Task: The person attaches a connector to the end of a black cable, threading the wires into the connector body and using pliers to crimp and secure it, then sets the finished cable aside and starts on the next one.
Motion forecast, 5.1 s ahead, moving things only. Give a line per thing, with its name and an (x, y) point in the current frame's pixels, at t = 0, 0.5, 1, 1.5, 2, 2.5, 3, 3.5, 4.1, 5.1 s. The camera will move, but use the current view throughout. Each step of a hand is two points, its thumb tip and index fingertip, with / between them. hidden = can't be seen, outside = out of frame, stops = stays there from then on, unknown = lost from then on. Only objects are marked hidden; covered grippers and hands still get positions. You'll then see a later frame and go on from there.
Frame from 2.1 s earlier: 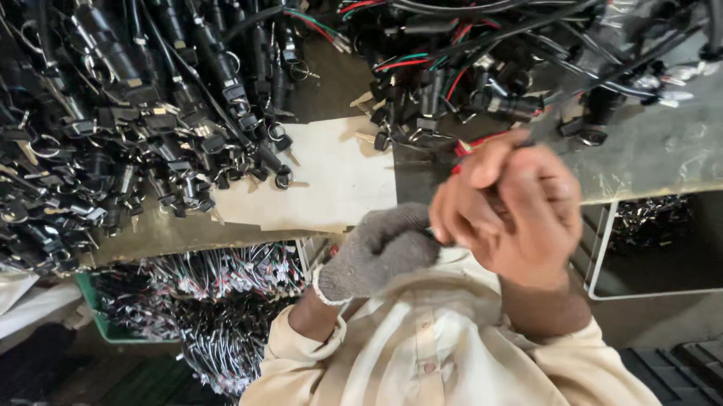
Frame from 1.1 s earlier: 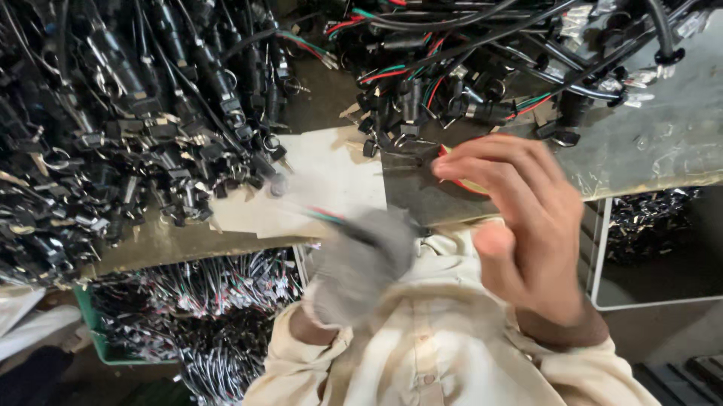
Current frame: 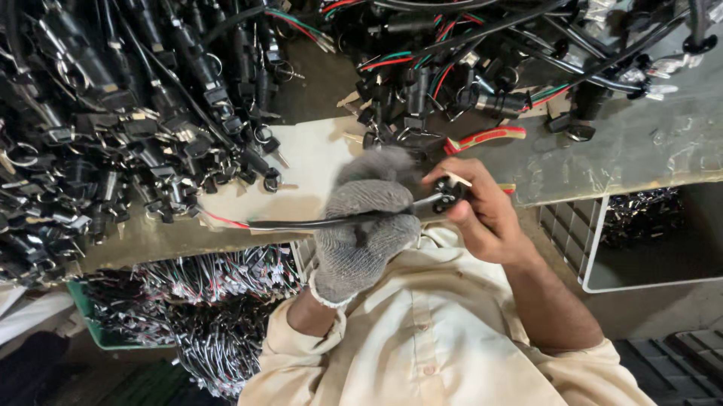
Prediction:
red and yellow needle-nose pliers: (458, 149) (458, 149) (458, 149) (458, 149) (458, 149) (536, 164) (467, 191) (455, 190) (460, 213) (444, 215)
black key switch with cable: (390, 212) (393, 201) (425, 163) (395, 245) (404, 147) (432, 173) (450, 202) (437, 197) (442, 184) (447, 183)
left hand: (419, 224)/(400, 202) (437, 222)/(421, 191) (442, 224)/(427, 178) (431, 276)/(446, 246) (418, 188)/(425, 151) (413, 217)/(415, 181) (444, 252)/(430, 182) (436, 243)/(417, 172) (408, 225)/(409, 177) (410, 220)/(414, 167)
right hand: (454, 206)/(441, 166) (443, 211)/(434, 181) (444, 211)/(431, 208) (439, 265)/(392, 218) (419, 233)/(447, 162) (497, 190)/(494, 167) (462, 189)/(454, 160) (437, 200)/(450, 173) (440, 218)/(465, 204) (424, 219)/(433, 189)

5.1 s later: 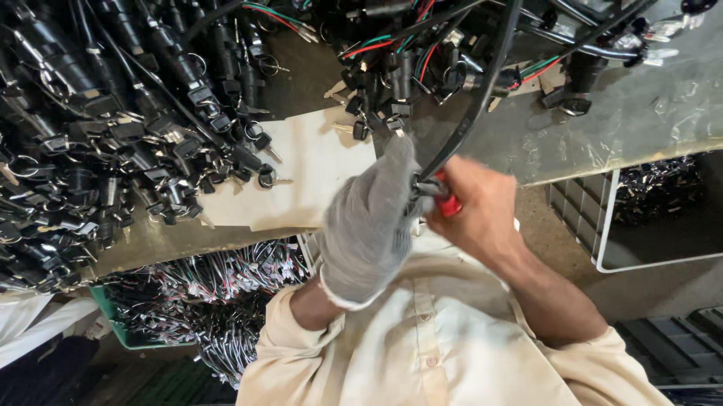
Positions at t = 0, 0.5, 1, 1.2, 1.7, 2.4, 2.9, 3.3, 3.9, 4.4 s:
red and yellow needle-nose pliers: (445, 197) (440, 174) (434, 148) (436, 139) stops
black key switch with cable: (438, 161) (459, 202) hidden hidden hidden hidden hidden hidden hidden hidden
black key switch with cable: hidden hidden hidden hidden (429, 168) (392, 295) (475, 350) (486, 336) (395, 170) (406, 165)
left hand: (405, 201)/(401, 145) (429, 247)/(437, 175) (175, 156)/(50, 93) (288, 136)/(218, 65) (409, 210)/(405, 169) (326, 229)/(363, 211) (454, 336)/(471, 316) (463, 327)/(469, 317) (421, 178)/(412, 150) (437, 189)/(414, 144)
right hand: (423, 202)/(430, 170) (405, 195)/(436, 178) (444, 111)/(464, 65) unknown

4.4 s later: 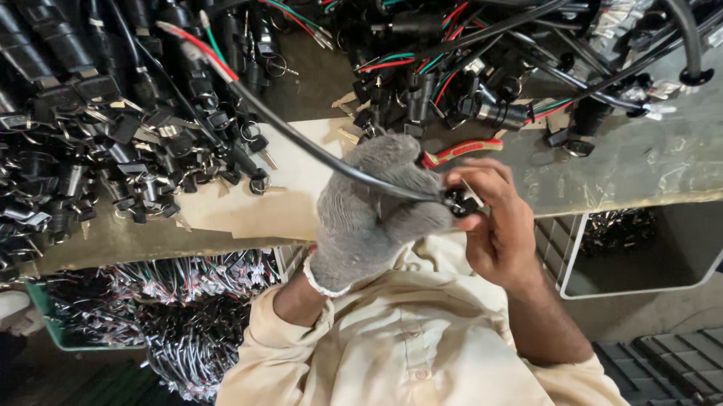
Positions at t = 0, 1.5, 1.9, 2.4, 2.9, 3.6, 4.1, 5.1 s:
red and yellow needle-nose pliers: (441, 158) (441, 158) (441, 158) (441, 158) (457, 164) (469, 208) (464, 195) (478, 200)
black key switch with cable: (412, 194) (410, 209) (388, 273) (437, 159) (407, 154) (452, 214) (442, 207) (448, 214)
left hand: (445, 224)/(425, 175) (428, 243)/(450, 201) (418, 282)/(443, 255) (438, 201)/(448, 158) (403, 205)/(410, 177) (422, 228)/(431, 174) (428, 249)/(443, 183) (436, 258)/(447, 190)
right hand: (463, 217)/(459, 179) (438, 240)/(398, 205) (431, 280)/(389, 252) (446, 221)/(463, 168) (441, 190)/(474, 147) (429, 195)/(469, 180) (445, 194)/(463, 167) (445, 172)/(481, 170)

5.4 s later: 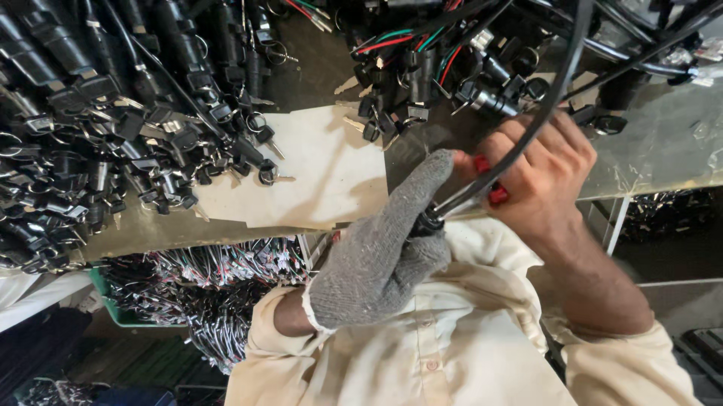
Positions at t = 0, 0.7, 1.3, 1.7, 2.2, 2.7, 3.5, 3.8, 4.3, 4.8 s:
red and yellow needle-nose pliers: (488, 183) (471, 188) (485, 211) (476, 190) (503, 196) (496, 191) (511, 186) (517, 187) (522, 190) (495, 200)
black key switch with cable: (452, 203) (446, 200) (469, 230) (450, 203) (441, 201) (432, 181) (440, 183) (446, 191) (458, 206) (459, 218)
left hand: (442, 247)/(444, 174) (435, 226)/(420, 164) (451, 278)/(460, 197) (443, 254)/(440, 183) (439, 239)/(429, 177) (434, 220)/(420, 166) (443, 224)/(427, 154) (436, 239)/(442, 179) (435, 239)/(453, 191) (443, 271)/(458, 194)
right hand: (452, 155)/(496, 161) (445, 186)/(469, 158) (421, 190)/(468, 177) (451, 182)/(478, 167) (481, 166)/(507, 164) (483, 158)/(513, 160) (496, 148)/(535, 154) (496, 151)/(545, 160) (486, 145)/(552, 167) (474, 179)/(495, 166)

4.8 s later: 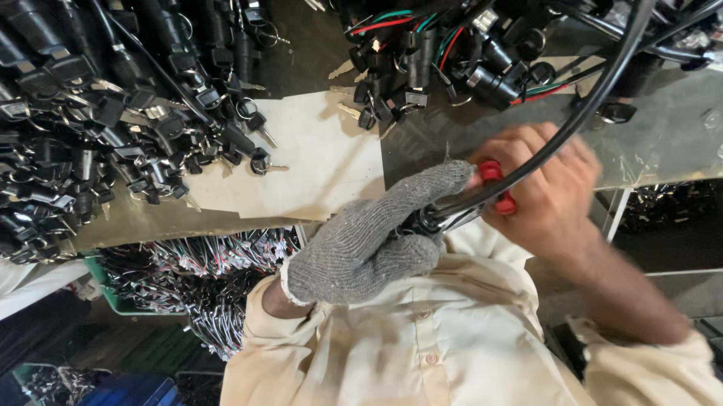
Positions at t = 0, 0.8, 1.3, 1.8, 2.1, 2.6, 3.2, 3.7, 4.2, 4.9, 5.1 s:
red and yellow needle-nose pliers: (491, 189) (474, 186) (482, 201) (464, 198) (468, 202) (460, 201) (474, 206) (455, 150) (469, 148) stops
black key switch with cable: (454, 209) (455, 222) (459, 221) (448, 206) (449, 198) (450, 205) (455, 221) (171, 105) hidden hidden hidden
black key switch with cable: hidden hidden hidden hidden hidden hidden hidden hidden hidden (379, 346) (424, 285)
left hand: (437, 263)/(453, 184) (436, 281)/(445, 205) (436, 264)/(432, 189) (431, 233)/(418, 169) (430, 222)/(424, 169) (440, 241)/(424, 163) (436, 260)/(436, 191) (240, 126)/(156, 56) (417, 159)/(379, 75) (461, 290)/(477, 273) (357, 232)/(403, 223)
right hand: (470, 168)/(492, 154) (449, 181)/(457, 154) (458, 190)/(473, 161) (435, 189)/(460, 178) (445, 188)/(468, 182) (419, 185)/(462, 184) (438, 201)/(463, 180) (447, 159)/(491, 112) unknown

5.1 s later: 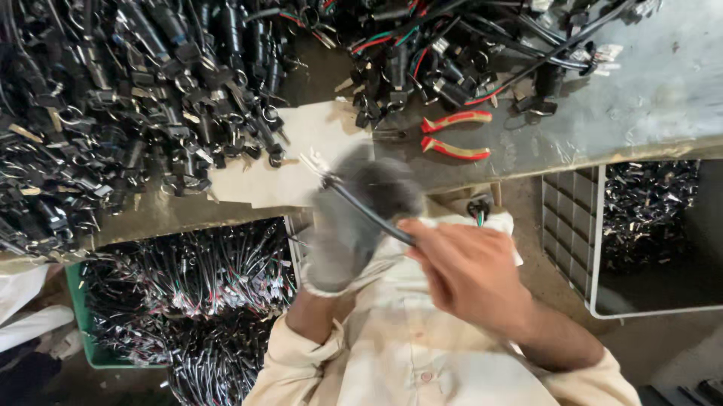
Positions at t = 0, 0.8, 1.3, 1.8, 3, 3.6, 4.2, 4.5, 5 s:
red and yellow needle-nose pliers: (434, 135) (434, 135) (434, 135) (434, 135) (434, 135) (434, 135) (508, 120) (435, 159) (432, 169)
black key switch with cable: (404, 237) (506, 230) (395, 128) (386, 151) (390, 166) (395, 128) (403, 131) (408, 152) (405, 150)
left hand: (350, 184)/(386, 183) (494, 255)/(503, 233) (382, 113)/(395, 87) (403, 159)/(384, 124) (416, 181)/(427, 148) (406, 146)/(415, 117) (387, 159)/(401, 141) (382, 173)/(390, 143) (381, 169)/(386, 130)
right hand: (426, 261)/(422, 242) (597, 227)/(615, 237) (424, 143)/(422, 111) (426, 148)/(419, 123) (412, 189)/(389, 184) (416, 176)/(444, 138) (464, 151)/(462, 148) (421, 153)/(419, 124) (404, 167)/(433, 152)

